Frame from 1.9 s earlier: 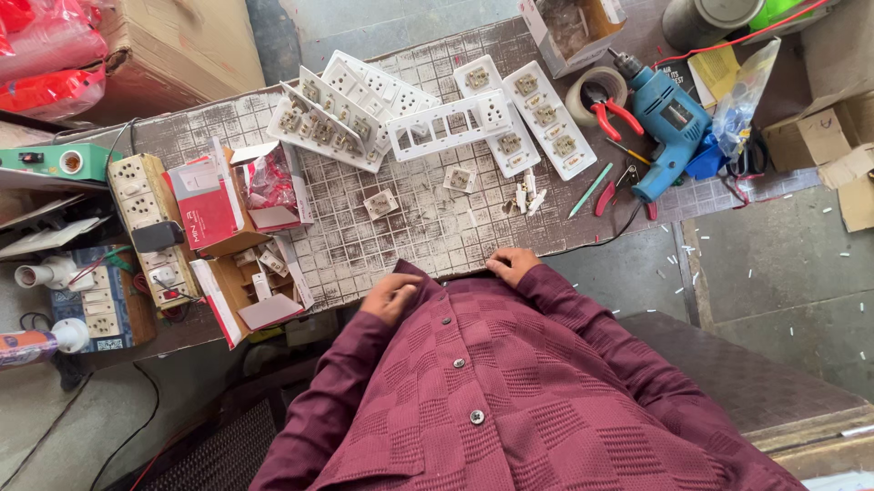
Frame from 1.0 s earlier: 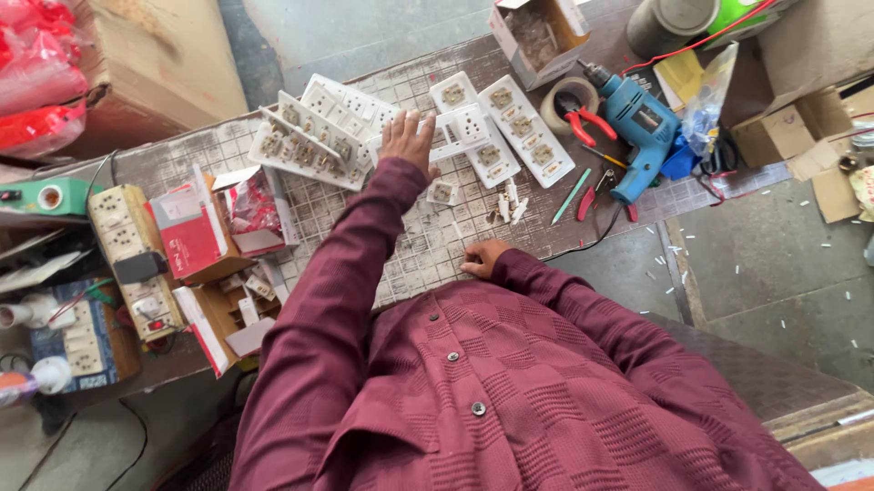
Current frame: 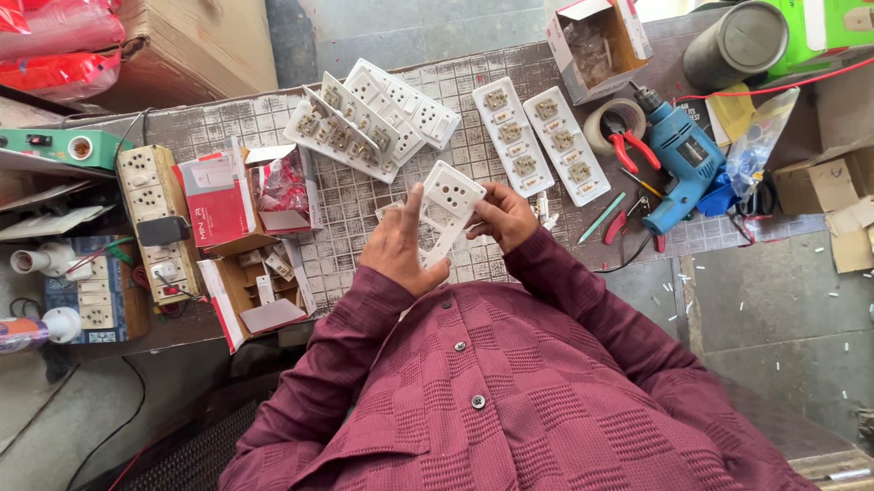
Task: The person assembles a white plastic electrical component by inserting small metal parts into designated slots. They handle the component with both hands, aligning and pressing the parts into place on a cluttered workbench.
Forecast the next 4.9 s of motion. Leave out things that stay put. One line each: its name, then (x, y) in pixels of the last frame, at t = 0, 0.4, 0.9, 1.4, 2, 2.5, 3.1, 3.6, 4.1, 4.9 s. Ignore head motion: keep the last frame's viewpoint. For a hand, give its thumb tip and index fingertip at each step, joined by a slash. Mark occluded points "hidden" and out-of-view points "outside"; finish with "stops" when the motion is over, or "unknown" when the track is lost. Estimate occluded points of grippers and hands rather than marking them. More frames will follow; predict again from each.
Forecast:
white switchboard plate with one socket and open slots: (432, 229) (392, 222) (407, 228) (408, 230) (412, 229) (410, 240) (391, 263) (406, 268) (411, 272) (413, 275)
left hand: (440, 261)/(409, 181) (419, 251)/(388, 176) (426, 259)/(392, 186) (436, 259)/(406, 188) (438, 260)/(411, 189) (430, 263)/(428, 206) (368, 254)/(393, 198) (394, 253)/(424, 200) (408, 256)/(433, 209) (413, 254)/(437, 211)
right hand: (478, 202)/(470, 190) (462, 219)/(459, 216) (458, 216)/(460, 210) (460, 210)/(456, 204) (456, 207)/(454, 204) (470, 194)/(466, 188) (440, 233)/(433, 221) (442, 207)/(444, 200) (443, 215)/(442, 205) (471, 205)/(445, 213)

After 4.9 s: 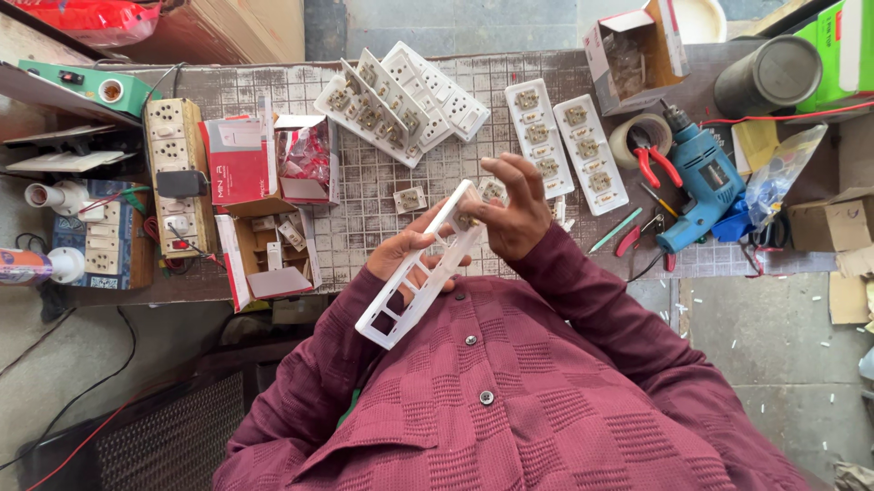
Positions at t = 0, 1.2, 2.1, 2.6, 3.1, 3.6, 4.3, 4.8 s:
white switchboard plate with one socket and open slots: (421, 263) (421, 267) (422, 268) (416, 266) (415, 253) (432, 233) stops
small white rocker switch module: (567, 226) (567, 226) (567, 226) (567, 226) (567, 226) (489, 215) (476, 205) (446, 199)
left hand: (428, 239)/(455, 202) (427, 240)/(454, 209) (429, 243)/(456, 212) (425, 242)/(454, 204) (422, 229)/(420, 189) (434, 209)/(428, 178) (434, 212)/(438, 175) (436, 198)/(433, 187)
right hand: (490, 199)/(464, 203) (493, 207)/(461, 214) (495, 197)/(474, 202) (497, 218)/(472, 204) (564, 236)/(560, 216) (507, 229)/(503, 219) (508, 193)/(487, 192) (501, 168)/(490, 155)

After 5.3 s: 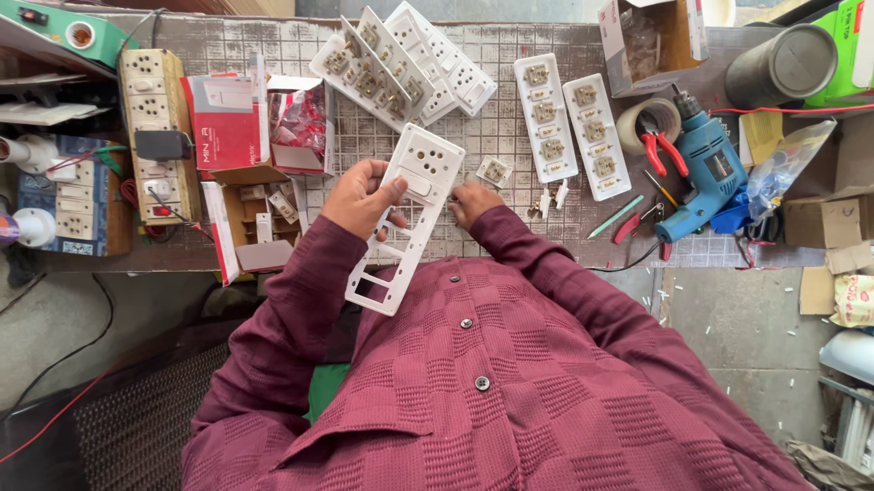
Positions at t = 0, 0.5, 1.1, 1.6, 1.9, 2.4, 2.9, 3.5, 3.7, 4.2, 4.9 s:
white switchboard plate with one socket and open slots: (404, 220) (418, 216) (419, 219) (418, 220) (424, 217) (427, 213) (424, 218) (418, 216) (413, 220) (424, 221) (433, 225)
small white rocker switch module: (414, 184) (429, 182) (430, 184) (429, 185) (434, 181) (434, 178) (435, 183) (426, 182) (420, 186) (436, 189) (449, 195)
left hand: (402, 179)/(398, 178) (416, 179)/(409, 173) (419, 183)/(409, 172) (418, 182)/(410, 174) (425, 179)/(417, 170) (423, 178)/(416, 168) (424, 179)/(414, 169) (411, 181)/(406, 171) (406, 185)/(403, 176) (425, 194)/(419, 176) (440, 199)/(432, 174)
right hand: (452, 207)/(456, 198) (491, 184)/(488, 180) (451, 202)/(449, 195) (450, 201)/(451, 193) (450, 204)/(454, 195) (469, 192)/(466, 187) (459, 200)/(455, 193) (473, 190)/(474, 188) (459, 226)/(459, 223) (499, 172)/(498, 169) (467, 158)/(473, 145)

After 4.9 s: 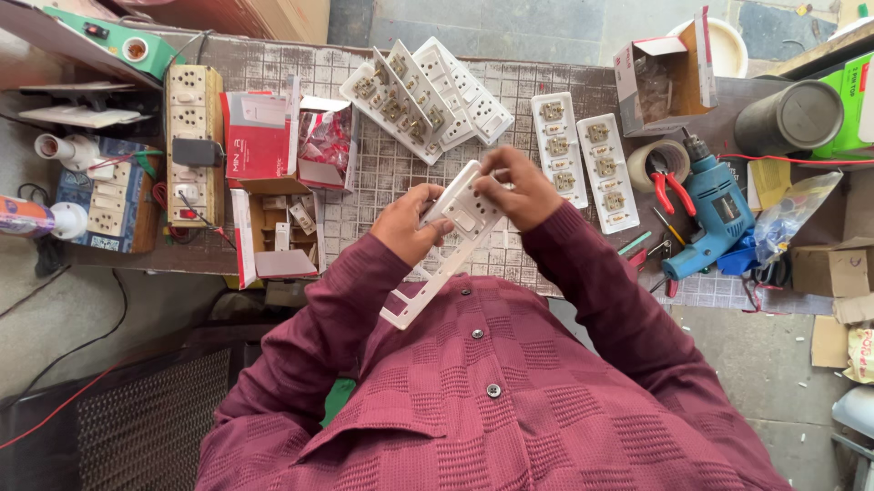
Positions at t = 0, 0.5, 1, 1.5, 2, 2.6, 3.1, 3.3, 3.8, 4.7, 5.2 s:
white switchboard plate with one socket and open slots: (444, 245) (430, 236) (403, 232) (421, 229) (431, 224) (436, 229) (437, 232) (438, 232) (440, 230) stops
small white rocker switch module: (462, 218) (451, 213) (416, 201) (435, 198) (446, 191) (453, 198) (456, 202) (457, 203) (456, 198) (463, 199) (463, 198)
left hand: (452, 221)/(447, 197) (454, 268)/(460, 220) (392, 223)/(402, 190) (391, 221)/(426, 181) (408, 218)/(434, 177) (405, 216)/(441, 183) (407, 217)/(446, 185) (407, 218)/(446, 186) (419, 220)/(443, 186) (430, 226)/(447, 188) (429, 226)/(447, 185)
right hand: (482, 184)/(488, 172) (503, 170)/(500, 167) (455, 235)/(455, 233) (490, 204)/(489, 204) (467, 201)/(469, 197) (476, 220)/(475, 209) (476, 226)/(480, 214) (478, 228)/(480, 211) (471, 219)/(483, 206) (477, 215)/(483, 204) (479, 211)/(485, 205)

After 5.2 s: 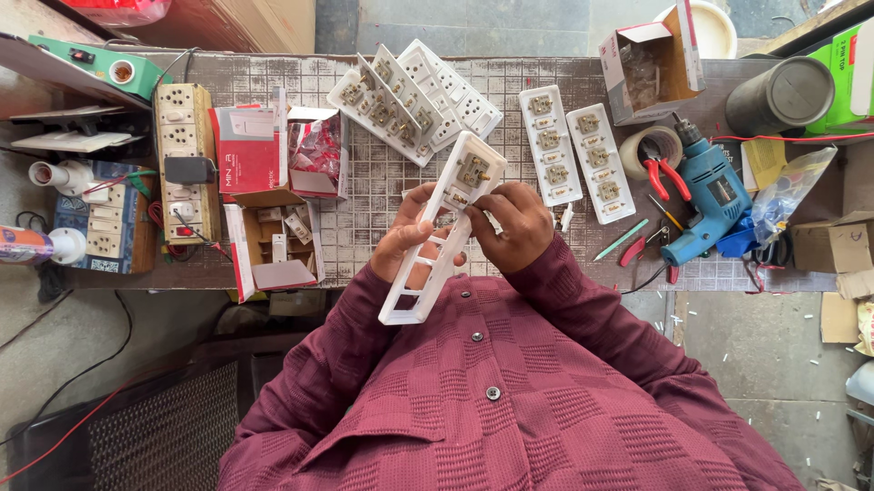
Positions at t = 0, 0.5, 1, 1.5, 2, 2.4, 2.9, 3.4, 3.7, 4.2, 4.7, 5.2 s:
right hand: (473, 210)/(479, 203) (474, 211)/(478, 203) (472, 212)/(477, 202) (473, 223)/(482, 208) (478, 229)/(476, 210) (474, 220)/(480, 211) (468, 221)/(482, 210) (474, 215)/(479, 206) stops

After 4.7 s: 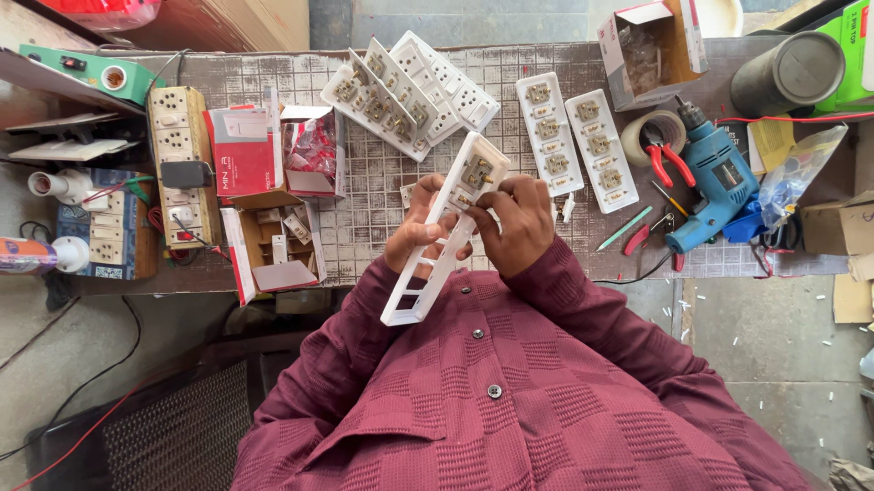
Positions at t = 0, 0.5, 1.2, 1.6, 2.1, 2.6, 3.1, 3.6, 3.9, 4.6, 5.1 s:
white switchboard plate with one socket and open slots: (444, 230) (444, 231) (446, 231) (445, 231) (446, 231) (446, 235) (444, 236) (445, 236) (446, 236) (399, 227) (416, 238)
small white rocker switch module: (462, 199) (462, 201) (465, 202) (465, 202) (466, 201) (467, 204) (465, 205) (462, 206) (464, 205) (413, 196) (433, 208)
left hand: (434, 230)/(443, 180) (435, 232)/(444, 182) (434, 232)/(446, 183) (438, 232)/(448, 183) (438, 231)/(449, 183) (440, 234)/(449, 187) (441, 234)/(449, 187) (437, 230)/(446, 187) (441, 231)/(448, 184) (387, 218)/(396, 185) (402, 222)/(415, 195)
right hand: (473, 212)/(483, 203) (476, 213)/(481, 205) (478, 217)/(486, 205) (476, 219)/(488, 206) (481, 214)/(483, 205) (476, 220)/(481, 207) (475, 218)/(479, 207) (475, 218)/(479, 209) (476, 219)/(479, 207) (466, 221)/(467, 219) (449, 229)/(449, 214)

